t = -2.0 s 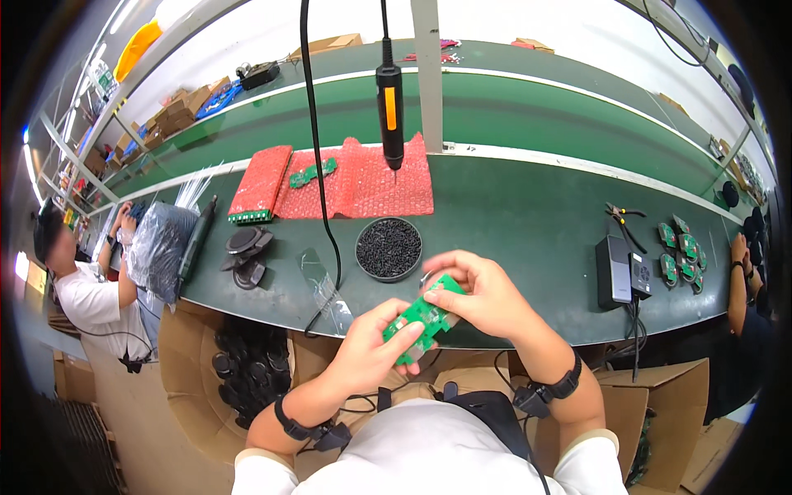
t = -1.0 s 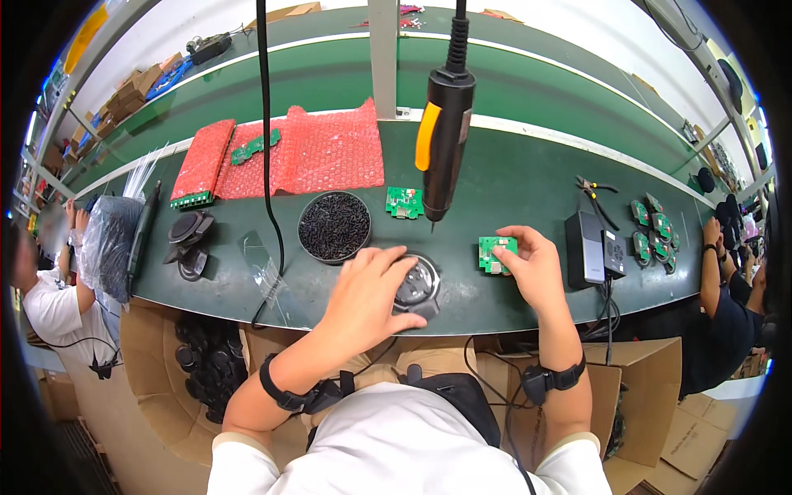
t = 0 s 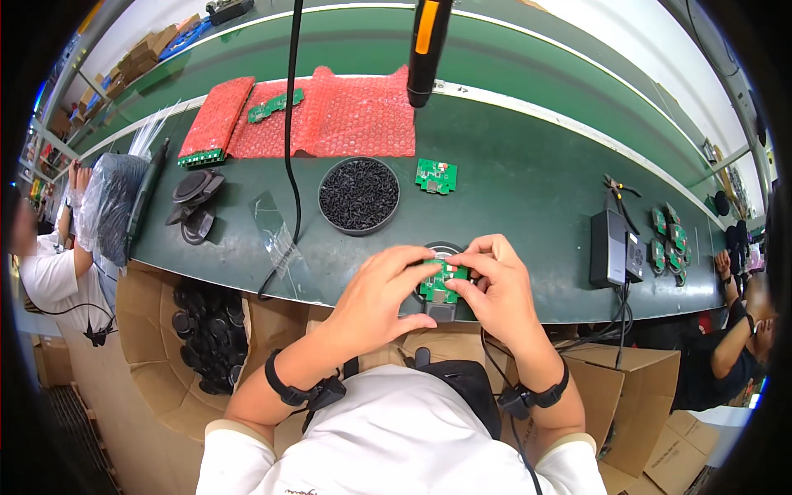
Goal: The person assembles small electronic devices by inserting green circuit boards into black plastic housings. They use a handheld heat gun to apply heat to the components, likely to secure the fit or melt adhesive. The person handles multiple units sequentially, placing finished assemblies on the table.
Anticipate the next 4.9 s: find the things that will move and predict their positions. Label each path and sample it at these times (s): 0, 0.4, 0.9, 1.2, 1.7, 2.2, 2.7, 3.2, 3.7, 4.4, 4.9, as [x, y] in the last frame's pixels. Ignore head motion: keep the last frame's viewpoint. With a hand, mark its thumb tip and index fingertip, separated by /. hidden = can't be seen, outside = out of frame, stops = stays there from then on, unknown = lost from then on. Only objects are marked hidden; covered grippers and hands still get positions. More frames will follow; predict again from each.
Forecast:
black and orange electric screwdriver: [427, 37] [427, 37] [427, 37] [427, 37] [427, 37] [427, 37] [427, 37] [427, 37] [427, 37] [456, 100] [539, 169]
left hand: [430, 328]/[439, 266] [428, 309]/[433, 267] [439, 288]/[438, 262] [439, 285]/[441, 259] [441, 287]/[443, 261] [439, 288]/[440, 265] [440, 293]/[440, 269] [426, 301]/[430, 282] [431, 337]/[431, 297] [359, 197]/[353, 192] [387, 230]/[384, 225]
right hand: [451, 282]/[452, 258] [462, 302]/[458, 270] [459, 282]/[457, 261] [458, 282]/[457, 263] [457, 284]/[456, 266] [457, 286]/[461, 270] [455, 288]/[461, 275] [457, 293]/[452, 285] [445, 292]/[446, 268] [417, 140]/[426, 100] [467, 196]/[466, 156]

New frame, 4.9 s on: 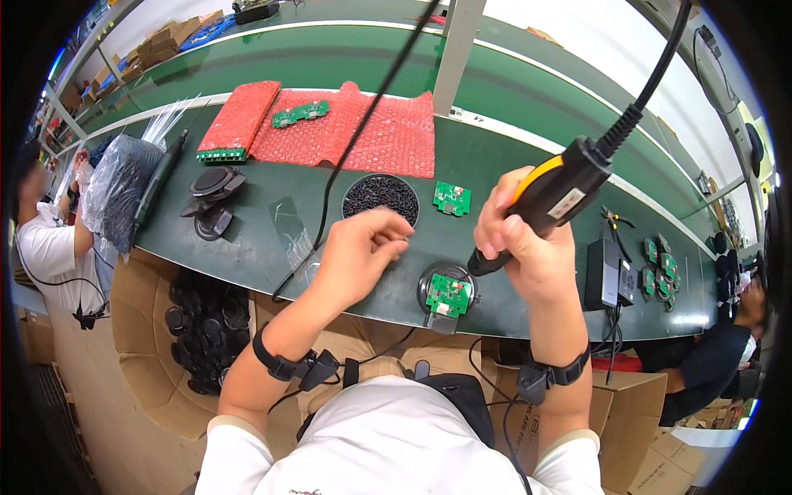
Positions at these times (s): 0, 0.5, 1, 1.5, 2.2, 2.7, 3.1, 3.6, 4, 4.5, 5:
green circuit board: [449, 295] [449, 295] [449, 295] [451, 295] [443, 295] [448, 297] [464, 298] [671, 279] hidden hidden hidden
green circuit board: [452, 198] [452, 198] [452, 198] [452, 198] [452, 198] [452, 198] [452, 198] [452, 198] [452, 198] [452, 198] [503, 236]
round black plastic housing: [447, 293] [447, 293] [447, 293] [448, 296] [443, 299] [447, 297] [466, 293] [670, 281] hidden hidden hidden
black and orange electric screwdriver: [548, 198] [562, 220] [557, 225] [535, 227] [510, 239] [527, 204] [460, 65] stops
left hand: [403, 245]/[401, 239] [434, 287]/[437, 275] [438, 292]/[446, 270] [441, 297]/[446, 269] [442, 294]/[442, 263] [445, 314]/[450, 270] [454, 323]/[454, 280] [432, 301]/[433, 296] [441, 301]/[439, 297] [342, 236]/[339, 232] [223, 203]/[197, 182]
right hand: [496, 217]/[492, 183] [486, 222]/[505, 201] [474, 228]/[497, 206] [453, 227]/[477, 210] [426, 246]/[455, 229] [463, 221]/[484, 182] [474, 300]/[490, 256] [673, 283]/[678, 286] [664, 257]/[675, 262] [499, 231]/[498, 198] [507, 258]/[516, 229]

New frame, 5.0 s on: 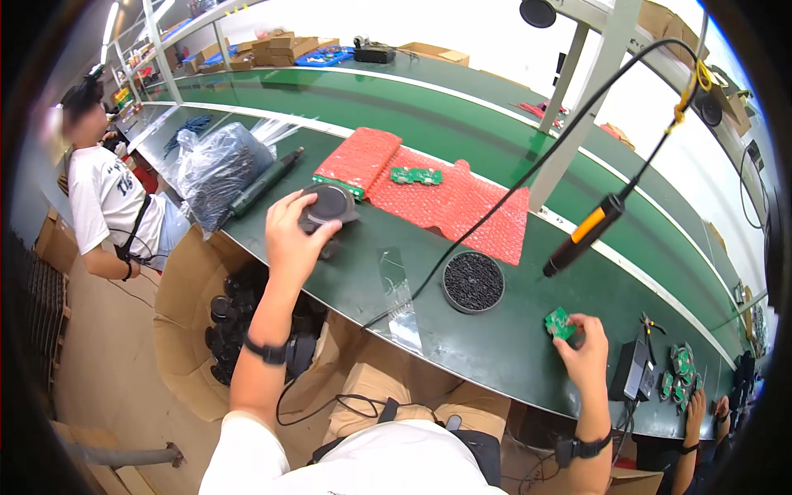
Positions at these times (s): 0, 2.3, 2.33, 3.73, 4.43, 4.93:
green circuit board: [559, 324] [519, 349] [519, 346] hidden hidden hidden
round black plastic housing: [327, 205] [512, 357] stops
left hand: [335, 232]/[315, 204] [491, 382]/[506, 353] [495, 379]/[509, 351] [506, 370]/[510, 349] [504, 366]/[516, 349] [499, 368]/[510, 351]
right hand: [556, 343]/[570, 320] [512, 381]/[516, 359] [514, 378]/[517, 357] [512, 371]/[519, 356] [512, 372]/[519, 359] [511, 373]/[519, 363]

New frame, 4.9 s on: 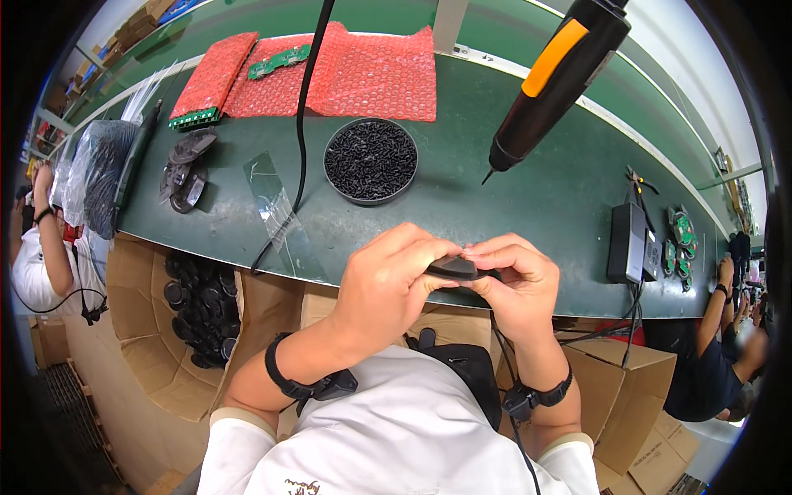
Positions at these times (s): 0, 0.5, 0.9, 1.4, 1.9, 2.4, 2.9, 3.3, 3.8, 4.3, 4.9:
round black plastic housing: [453, 269] [449, 247] [447, 248] [454, 253] [447, 259] [447, 259] [447, 259] [447, 259] [448, 262] [447, 260] [441, 261]
black and orange electric screwdriver: [556, 77] [556, 77] [556, 77] [556, 77] [584, 129] [608, 166] [606, 182] [596, 179] [565, 173] [565, 160] [566, 204]
left hand: [443, 274]/[451, 248] [442, 312]/[454, 267] [443, 316]/[452, 270] [437, 286]/[439, 254] [382, 162]/[374, 155] [395, 182]/[401, 175] [427, 252]/[437, 234] [430, 254]/[438, 233] [434, 257]/[443, 220] [441, 260]/[445, 226] [445, 260]/[449, 228]
right hand: [463, 276]/[469, 261] [474, 278]/[465, 262] [463, 266]/[461, 245] [487, 117]/[523, 61] [506, 157]/[500, 85] [523, 154]/[526, 132] [510, 159]/[519, 132] [496, 164]/[511, 139] [464, 160]/[485, 134] [463, 156]/[481, 130] [467, 184]/[492, 169]

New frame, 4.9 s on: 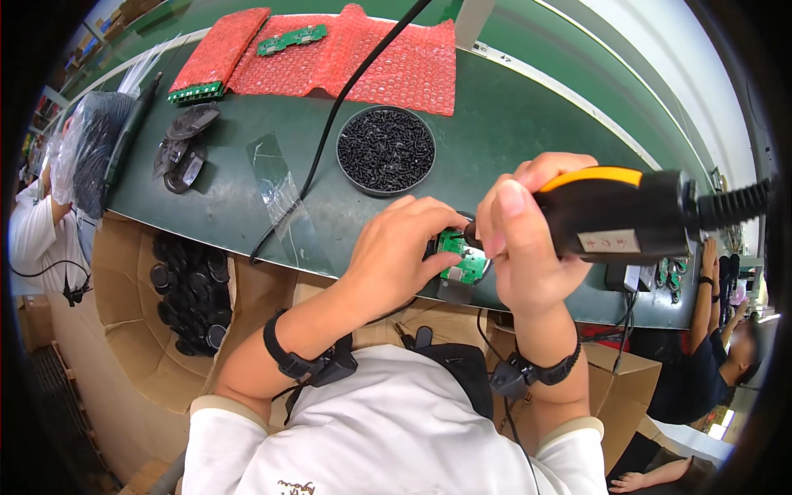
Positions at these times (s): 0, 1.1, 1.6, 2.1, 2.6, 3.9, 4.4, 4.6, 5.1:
green circuit board: [462, 257] [465, 265] [460, 265] [489, 276] [536, 294] hidden hidden [538, 302] [537, 335]
round black plastic housing: [459, 260] [461, 266] [459, 264] [503, 274] [516, 302] [491, 316] [506, 315] [525, 302] [531, 319]
black and orange electric screwdriver: [594, 215] [548, 188] [565, 52] stops
left hand: [454, 257]/[461, 226] [449, 251]/[453, 221] [448, 276]/[456, 226] [466, 281]/[482, 245] [471, 296]/[494, 263] [485, 334]/[469, 305] [488, 333]/[485, 298] [491, 342]/[495, 306] [485, 342]/[497, 339]
right hand: [499, 186]/[526, 173] [472, 180]/[491, 145] [514, 238]/[545, 174] [501, 278]/[508, 251] [499, 286]/[513, 263] [471, 328]/[487, 310] [490, 315]/[502, 298] [510, 312]/[519, 305] [510, 342]/[521, 345]

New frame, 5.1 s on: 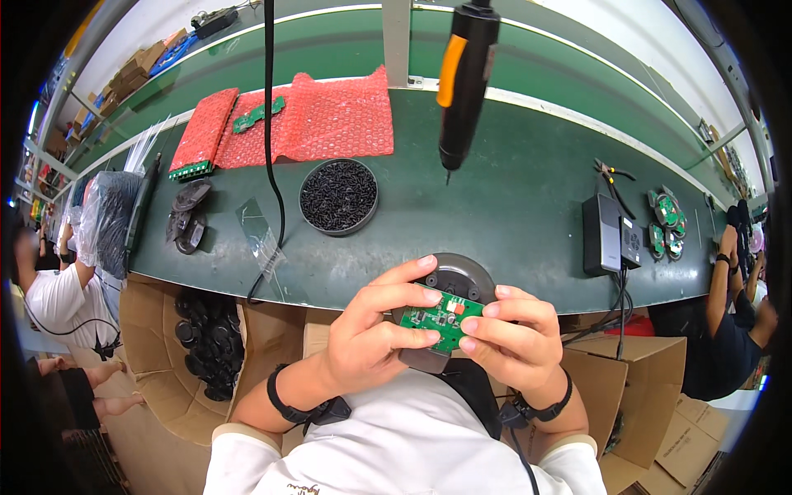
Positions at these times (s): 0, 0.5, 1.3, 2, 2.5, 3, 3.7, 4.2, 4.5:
round black plastic housing: [443, 309] [691, 247] hidden hidden hidden hidden hidden hidden hidden
round black plastic housing: hidden hidden [120, 236] [193, 213] [324, 292] [450, 255] [447, 259] stops
green circuit board: [245, 121] [245, 121] [245, 121] [245, 121] [245, 121] [263, 119] [337, 262] [474, 212] [449, 164]
green circuit board: [272, 108] [272, 108] [272, 108] [272, 108] [272, 108] [283, 107] [397, 243] [513, 215] [524, 209]
left hand: [440, 343]/[436, 336] [499, 449]/[516, 439] outside [196, 185]/[183, 184] [319, 231]/[325, 224] [265, 132]/[256, 115] [355, 281]/[349, 231] [467, 209]/[464, 192] [451, 170]/[446, 143]
right hand: [463, 340]/[468, 340] [687, 268]/[692, 267] [648, 254]/[647, 247] outside [380, 259]/[376, 206] [479, 233]/[477, 217] [389, 255]/[391, 232] [494, 212]/[495, 207] [530, 214]/[521, 193]

